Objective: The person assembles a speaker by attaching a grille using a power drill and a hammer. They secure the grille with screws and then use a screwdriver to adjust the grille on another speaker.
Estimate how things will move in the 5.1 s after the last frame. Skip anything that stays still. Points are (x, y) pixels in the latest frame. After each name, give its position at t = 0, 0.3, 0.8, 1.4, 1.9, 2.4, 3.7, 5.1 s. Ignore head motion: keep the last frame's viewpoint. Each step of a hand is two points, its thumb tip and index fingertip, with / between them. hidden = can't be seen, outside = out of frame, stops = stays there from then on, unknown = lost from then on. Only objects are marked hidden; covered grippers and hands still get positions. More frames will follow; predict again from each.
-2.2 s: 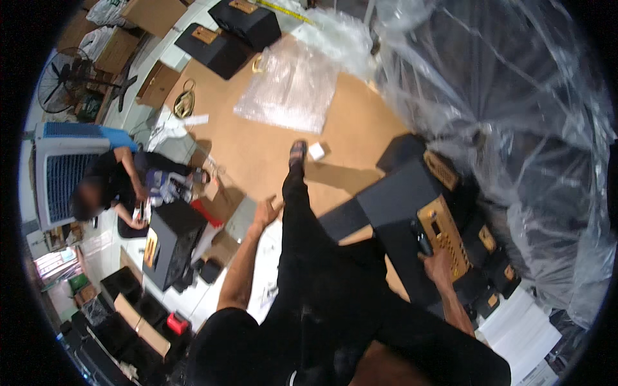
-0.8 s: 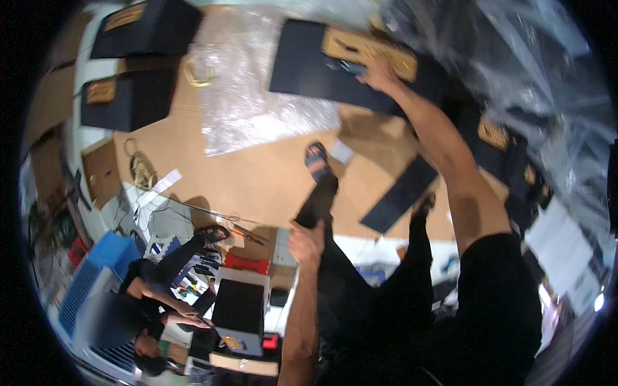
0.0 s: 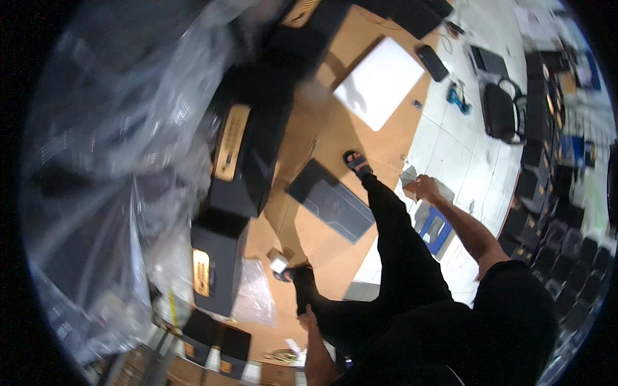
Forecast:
small black rounded case: (432, 63) (432, 63) (432, 63) (432, 63) (428, 64) (472, 81) (223, 265) (226, 271)
left hand: (312, 304)/(302, 316) (335, 283)/(314, 288) (353, 196)/(348, 200) (407, 171)/(400, 177) (408, 101)/(403, 105) (476, 195)/(472, 199) (420, 243)/(420, 236) (337, 274)/(337, 262)
right hand: (409, 187)/(414, 186) (431, 181)/(433, 181) (456, 176)/(458, 178) (453, 105)/(461, 97) (428, 78)/(434, 61) (484, 92)/(471, 70) (244, 246)/(201, 244) (235, 294)/(219, 295)

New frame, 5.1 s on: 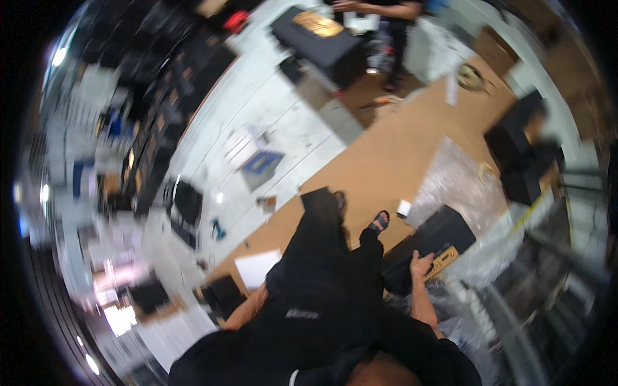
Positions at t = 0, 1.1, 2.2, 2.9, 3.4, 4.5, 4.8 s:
left hand: (305, 265)/(305, 265) (286, 196)/(292, 196) (199, 217)/(203, 214) (174, 193)/(179, 192) (155, 181)/(159, 180) (139, 193)/(143, 191) (136, 213)/(139, 212)
right hand: (415, 251)/(434, 253) (322, 97)/(328, 94) (193, 124)/(197, 113) (185, 115)/(190, 108) (137, 147)/(139, 143) (130, 196)/(132, 194) (129, 202)/(129, 201)

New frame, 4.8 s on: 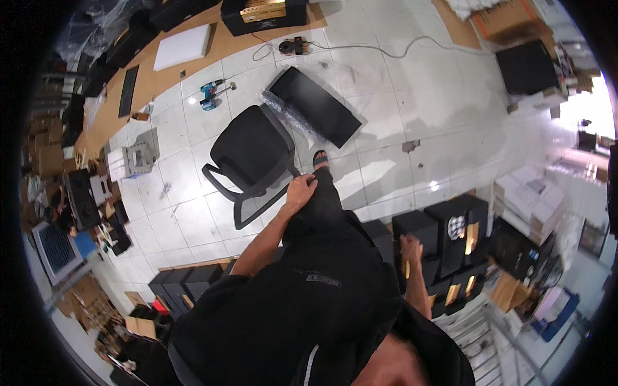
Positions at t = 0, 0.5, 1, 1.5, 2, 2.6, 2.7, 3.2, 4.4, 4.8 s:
black mesh speaker grille: (315, 106) (315, 106) (315, 106) (316, 107) (313, 101) (311, 104) (312, 104) (318, 91) (204, 350) (190, 322)
left hand: (316, 180)/(313, 179) (326, 149)/(328, 154) (334, 134)/(331, 139) (322, 131)/(314, 138) (315, 119)/(308, 129) (311, 119)/(307, 127) (308, 116)/(307, 126) (311, 113)/(318, 124) (247, 352)/(243, 354) (220, 330)/(221, 337)
right hand: (401, 236)/(405, 240) (428, 164)/(431, 166) (368, 119)/(372, 117) (355, 125)/(361, 122) (348, 109)/(354, 115) (338, 105)/(346, 101) (335, 103)/(343, 103) (351, 93)/(361, 96) (309, 143)/(318, 137) (206, 183)/(214, 177)

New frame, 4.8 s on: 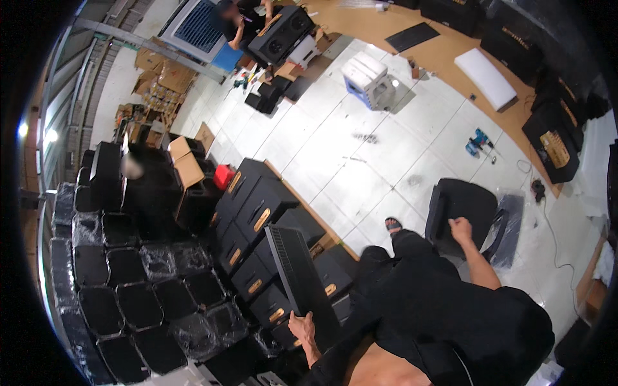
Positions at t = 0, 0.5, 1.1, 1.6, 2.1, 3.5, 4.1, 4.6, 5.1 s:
black mesh speaker grille: (301, 285) (282, 189) (266, 69) (296, 10) outside outside (359, 8) (371, 26) (371, 30)
left hand: (310, 314)/(294, 313) (291, 228)/(280, 227) (262, 93)/(260, 93) (279, 29)/(279, 30) (301, 1)/(301, 2) outside outside outside/(370, 6) (370, 5)/(372, 10)
right hand: (450, 220)/(455, 222) (424, 156)/(431, 160) (384, 113)/(384, 121) (378, 37)/(381, 43) outside outside (319, 24)/(322, 23) (316, 38)/(320, 38) (311, 30)/(312, 31)

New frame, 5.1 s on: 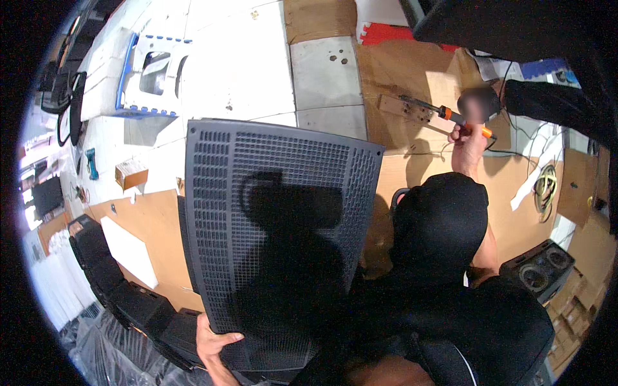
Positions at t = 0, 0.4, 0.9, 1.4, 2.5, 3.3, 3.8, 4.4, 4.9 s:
black mesh speaker grille: (278, 241) (266, 254) (272, 250) (275, 248) (278, 245) (284, 240) (300, 237) (296, 247) (296, 248)
orange and grey soldering iron: (450, 116) (489, 142) (494, 196) (490, 211) (488, 224) (505, 226) (381, 179) (255, 177) (245, 189)
left hand: (244, 337)/(232, 316) (256, 340)/(236, 315) (261, 341)/(245, 316) (261, 341)/(247, 317) (261, 341)/(248, 319) (264, 340)/(250, 318) (273, 335)/(254, 313) (277, 335)/(262, 307) (277, 335)/(263, 307)
right hand: (473, 120)/(466, 121) (533, 152)/(515, 132) (514, 202)/(509, 176) (514, 216)/(509, 189) (513, 223)/(509, 196) (539, 236)/(535, 197) (504, 238)/(497, 138) (349, 216)/(299, 164) (331, 229)/(276, 177)

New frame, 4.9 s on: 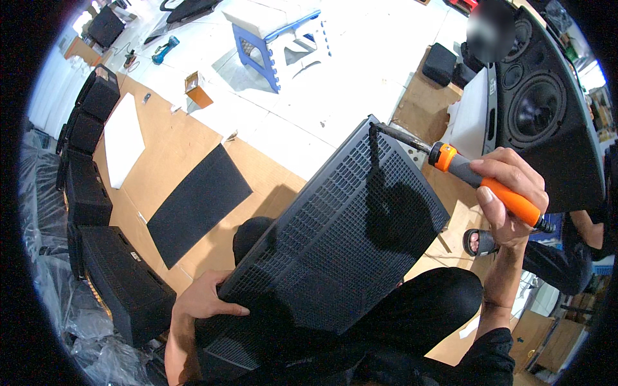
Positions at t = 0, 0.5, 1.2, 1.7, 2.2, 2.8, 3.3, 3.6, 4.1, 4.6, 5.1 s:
orange and grey soldering iron: (452, 162) (455, 162) (454, 162) (454, 162) (446, 176) (444, 173) (459, 167) (458, 170) (445, 176) (442, 181) (440, 189)
right hand: (478, 189)/(477, 164) (482, 189)/(482, 165) (481, 189)/(482, 163) (479, 186)/(481, 163) (465, 208)/(468, 185) (466, 201)/(469, 178) (486, 191)/(488, 166) (483, 202)/(488, 178) (467, 206)/(471, 181) (461, 214)/(468, 188) (453, 228)/(459, 203)

